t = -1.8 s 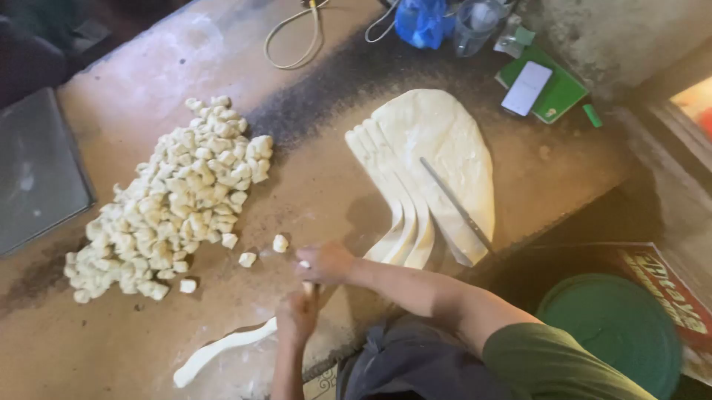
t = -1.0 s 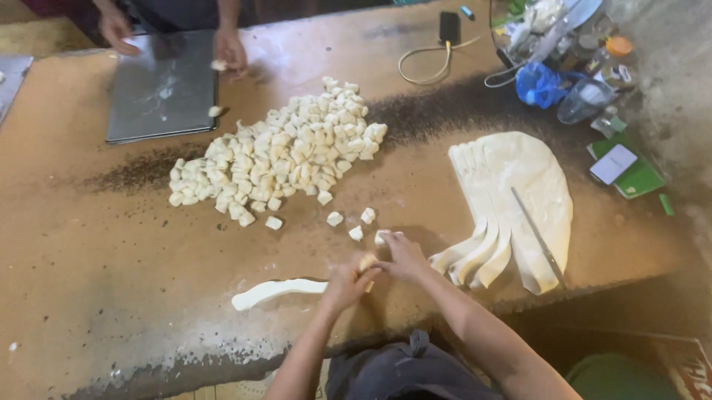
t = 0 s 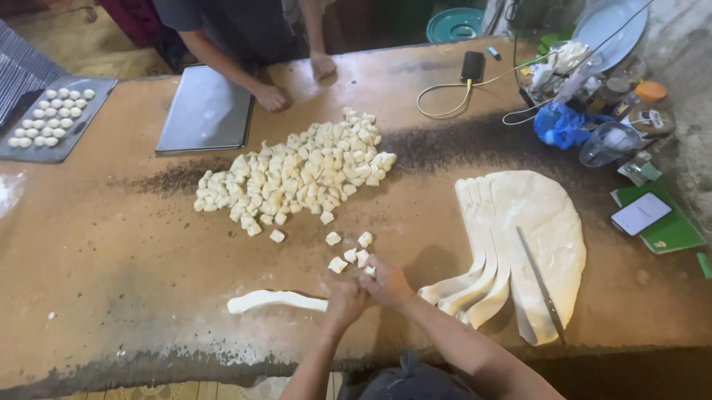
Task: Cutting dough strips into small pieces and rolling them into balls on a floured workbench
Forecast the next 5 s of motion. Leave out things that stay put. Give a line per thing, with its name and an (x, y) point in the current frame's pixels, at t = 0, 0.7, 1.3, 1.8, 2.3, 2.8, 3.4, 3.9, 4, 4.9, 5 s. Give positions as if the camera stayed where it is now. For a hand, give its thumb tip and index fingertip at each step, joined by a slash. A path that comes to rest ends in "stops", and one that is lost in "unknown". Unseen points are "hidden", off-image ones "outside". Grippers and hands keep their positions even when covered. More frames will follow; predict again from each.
dough strip: (295, 300) (285, 301) (281, 299) (285, 299) (272, 302) (260, 298) (258, 301) (289, 308) (299, 318) (319, 299) (319, 297)
left hand: (370, 283)/(365, 294) (356, 303)/(352, 312) (355, 299)/(353, 304) (342, 289)/(346, 267) (318, 290)/(322, 252) (298, 304)/(307, 262) (298, 306)/(305, 272) (336, 284)/(341, 279) (353, 305)/(356, 308) (313, 295)/(318, 264) (312, 303)/(315, 257)
right hand: (360, 273)/(366, 267) (351, 271)/(362, 271) (346, 270)/(357, 262) (326, 290)/(335, 273) (318, 290)/(318, 273) (308, 291)/(310, 269) (304, 294)/(310, 268) (317, 286)/(341, 290) (341, 273)/(352, 267) (324, 280)/(328, 256) (310, 295)/(311, 279)

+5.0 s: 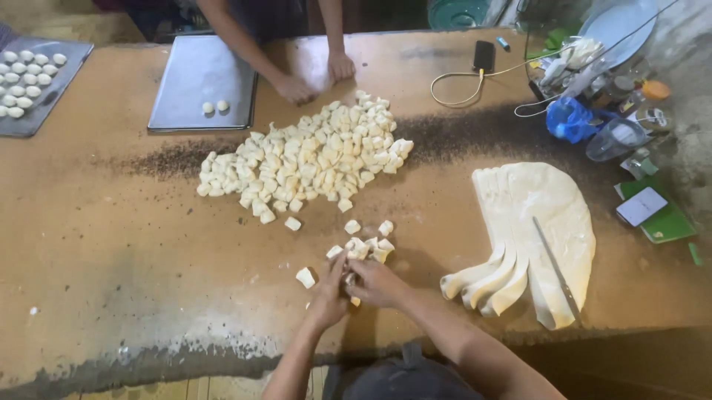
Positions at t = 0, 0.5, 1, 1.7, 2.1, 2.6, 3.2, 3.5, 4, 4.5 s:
dough strip: (353, 289) (367, 306) (371, 288) (379, 304) (358, 283) (362, 279) (361, 279) (375, 281) (359, 270) hidden
left hand: (344, 295)/(347, 247) (383, 293)/(377, 296) (373, 301)/(368, 306) (387, 304)/(393, 301) (355, 277)/(350, 257) (360, 294)/(364, 251) (358, 297)/(359, 254) (381, 286)/(380, 292) (359, 275)/(360, 269) (335, 285)/(323, 274)
right hand: (345, 287)/(344, 271) (370, 284)/(370, 250) (368, 261)/(382, 261) (368, 261)/(380, 256) (354, 277)/(351, 263) (355, 296)/(360, 284) (359, 292)/(357, 270) (373, 265)/(382, 263) (361, 271)/(358, 261) (376, 270)/(379, 234)

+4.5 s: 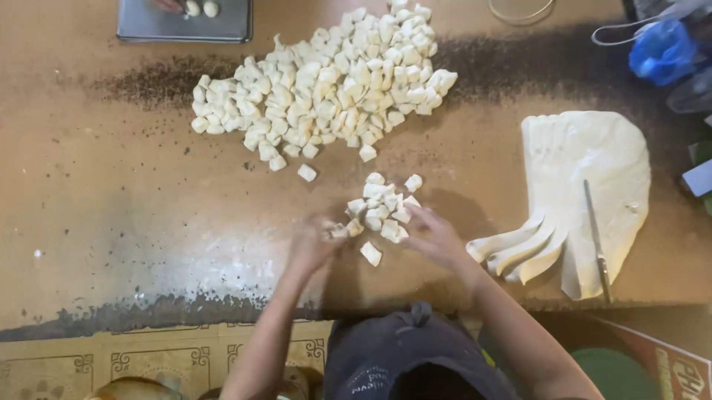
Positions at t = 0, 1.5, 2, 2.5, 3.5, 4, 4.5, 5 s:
dough strip: (530, 200) (537, 202) (502, 277) (410, 256) (283, 352) (270, 323) (270, 309) (283, 316)
left hand: (352, 254)/(339, 240) (492, 268)/(480, 244) (512, 262)/(506, 237) (355, 283)/(364, 284) (368, 282)/(366, 268) (343, 287)/(337, 258) (348, 298)/(348, 278) (368, 302)/(364, 309)
right hand: (400, 244)/(406, 203) (515, 132)/(532, 120) (482, 391)/(485, 367) (489, 264)/(498, 253) (362, 303)/(358, 286) (347, 268)/(348, 258) (360, 263)/(346, 234) (352, 257)/(365, 249)

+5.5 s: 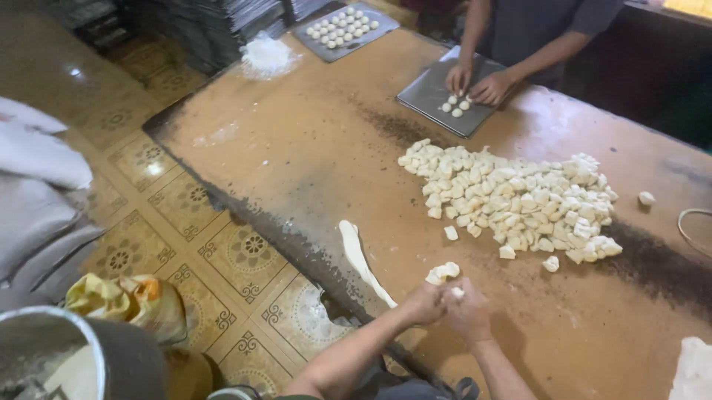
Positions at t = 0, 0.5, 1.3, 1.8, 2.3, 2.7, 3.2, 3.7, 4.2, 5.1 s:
dough strip: (373, 281) (363, 268) (365, 273) (361, 260) (350, 244) (350, 241) (355, 248) (350, 235) (370, 245) (405, 263)
left hand: (447, 299)/(447, 300) (433, 283)/(447, 263) (433, 298)/(424, 305) (427, 276)/(432, 276) (403, 265)/(425, 238) (404, 264)/(410, 262) (408, 271)/(406, 277) (394, 251)/(399, 254) (409, 277)/(417, 277) (393, 267)/(417, 226)
right hand: (441, 287)/(452, 291) (431, 280)/(431, 272) (433, 272)/(441, 277) (429, 268)/(430, 266) (406, 261)/(406, 259) (414, 260)/(432, 254) (417, 248)/(429, 257) (396, 249)/(398, 238) (421, 259)/(435, 260) (400, 257)/(403, 244)

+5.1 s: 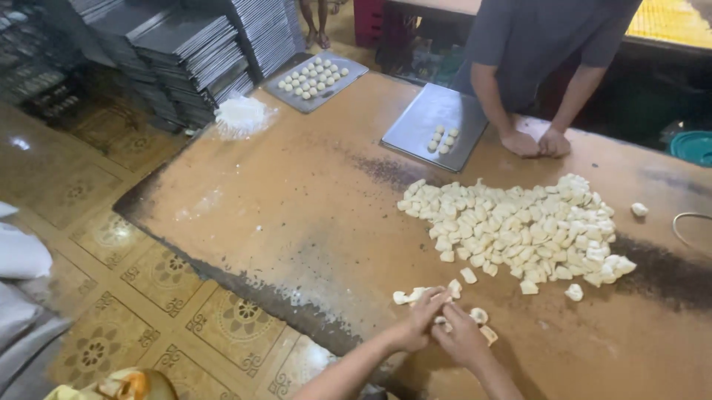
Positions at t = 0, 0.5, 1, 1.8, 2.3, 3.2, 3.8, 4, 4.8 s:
dough strip: (441, 322) (442, 316) (450, 356) (421, 306) (448, 301) (450, 314) (468, 329) (497, 376) hidden
handful of dough pieces: (439, 300) (439, 300) (439, 300) (439, 300) (439, 300) (439, 300) (439, 300) (439, 300) (463, 292)
left hand: (429, 330)/(446, 281) (441, 327)/(456, 312) (451, 341)/(452, 352) (441, 320)/(431, 283) (446, 307)/(455, 260) (444, 323)/(452, 318) (472, 334)/(470, 336) (504, 369)/(500, 374) (474, 330)/(466, 314)
right hand: (432, 316)/(431, 299) (446, 315)/(457, 297) (459, 311)/(470, 318) (439, 322)/(453, 289) (448, 318)/(453, 289) (440, 313)/(445, 306) (471, 330)/(472, 319) (486, 329)/(497, 331) (475, 330)/(494, 302)

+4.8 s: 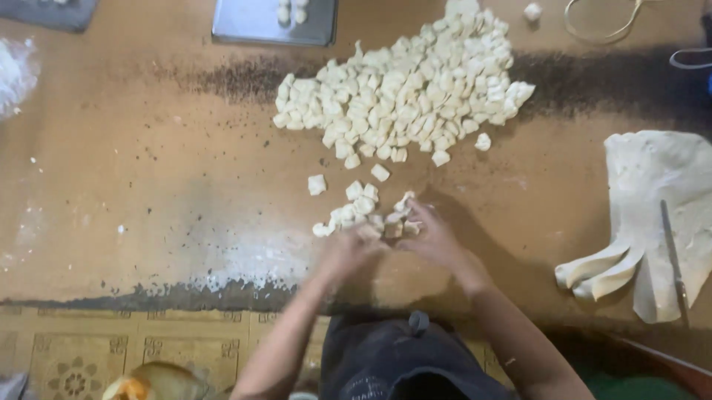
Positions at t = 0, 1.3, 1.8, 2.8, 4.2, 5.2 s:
dough strip: (620, 222) (620, 222) (643, 223) (438, 266) (386, 271) (389, 265)
left hand: (394, 255)/(383, 237) (532, 276)/(525, 271) (566, 284)/(557, 276) (364, 288)/(357, 247) (457, 285)/(456, 272) (450, 269)/(445, 269)
right hand: (399, 241)/(409, 202) (564, 147)/(572, 156) (569, 205)/(580, 193) (502, 264)/(517, 259) (452, 269)/(456, 231) (452, 255)/(462, 252)

